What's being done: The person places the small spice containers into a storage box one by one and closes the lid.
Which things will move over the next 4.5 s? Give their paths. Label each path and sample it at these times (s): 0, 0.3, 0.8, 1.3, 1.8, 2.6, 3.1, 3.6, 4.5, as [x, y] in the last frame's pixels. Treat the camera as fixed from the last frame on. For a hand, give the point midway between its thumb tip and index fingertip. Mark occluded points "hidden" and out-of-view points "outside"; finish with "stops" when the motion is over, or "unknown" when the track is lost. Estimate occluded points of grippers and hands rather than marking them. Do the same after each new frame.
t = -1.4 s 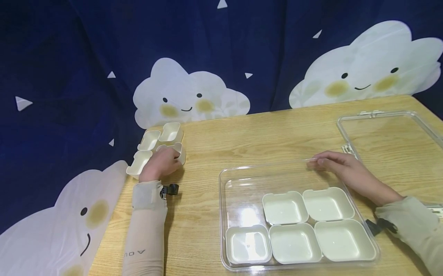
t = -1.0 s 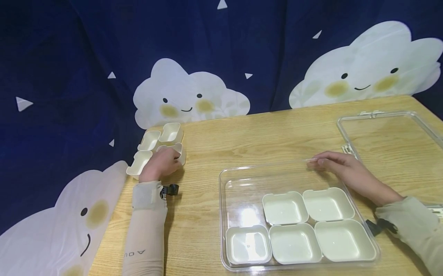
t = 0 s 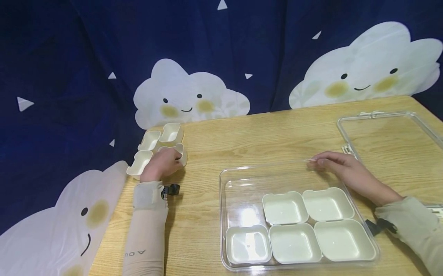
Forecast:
small white spice container: [172, 155] [174, 155] [177, 156] [183, 155] [192, 151] [209, 153] [216, 158] [223, 165] [236, 175]
left hand: [176, 163] [177, 163] [180, 164] [186, 163] [197, 161] [215, 166] [223, 172] [229, 179] [239, 192]

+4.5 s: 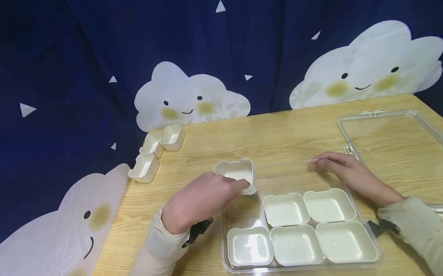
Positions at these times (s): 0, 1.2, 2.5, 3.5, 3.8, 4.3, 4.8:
small white spice container: [236, 177] [243, 184] [245, 198] [246, 208] [246, 209] stops
left hand: [239, 194] [244, 200] [249, 209] [253, 224] [253, 230] [252, 234] [251, 234]

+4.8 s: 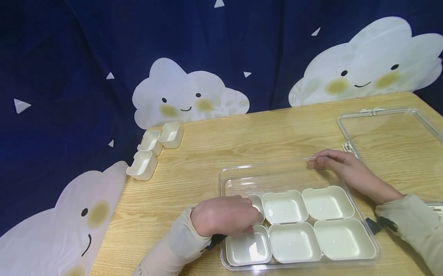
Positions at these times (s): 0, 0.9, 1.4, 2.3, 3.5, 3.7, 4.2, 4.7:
left hand: [250, 232] [250, 232] [250, 231] [255, 229] [251, 181] [243, 167] [222, 141] [209, 130]

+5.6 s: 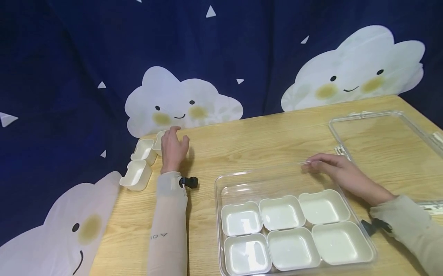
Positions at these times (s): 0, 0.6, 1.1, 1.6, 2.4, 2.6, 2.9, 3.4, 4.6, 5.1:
small white spice container: [163, 142] [163, 142] [166, 143] [171, 144] [184, 144] [185, 141] [189, 137] [194, 132] [215, 128] [226, 131]
left hand: [184, 132] [178, 134] [179, 142] [180, 149] [189, 149] [191, 146] [195, 140] [202, 135] [225, 134] [237, 140]

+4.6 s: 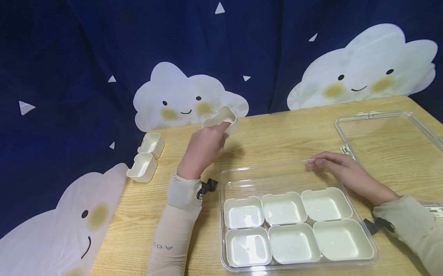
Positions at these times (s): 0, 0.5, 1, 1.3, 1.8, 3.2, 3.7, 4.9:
small white spice container: [221, 123] [232, 126] [242, 131] [247, 134] [255, 141] [272, 157] [281, 163] [296, 178]
left hand: [231, 130] [242, 136] [250, 143] [254, 146] [259, 152] [271, 168] [278, 175] [295, 187]

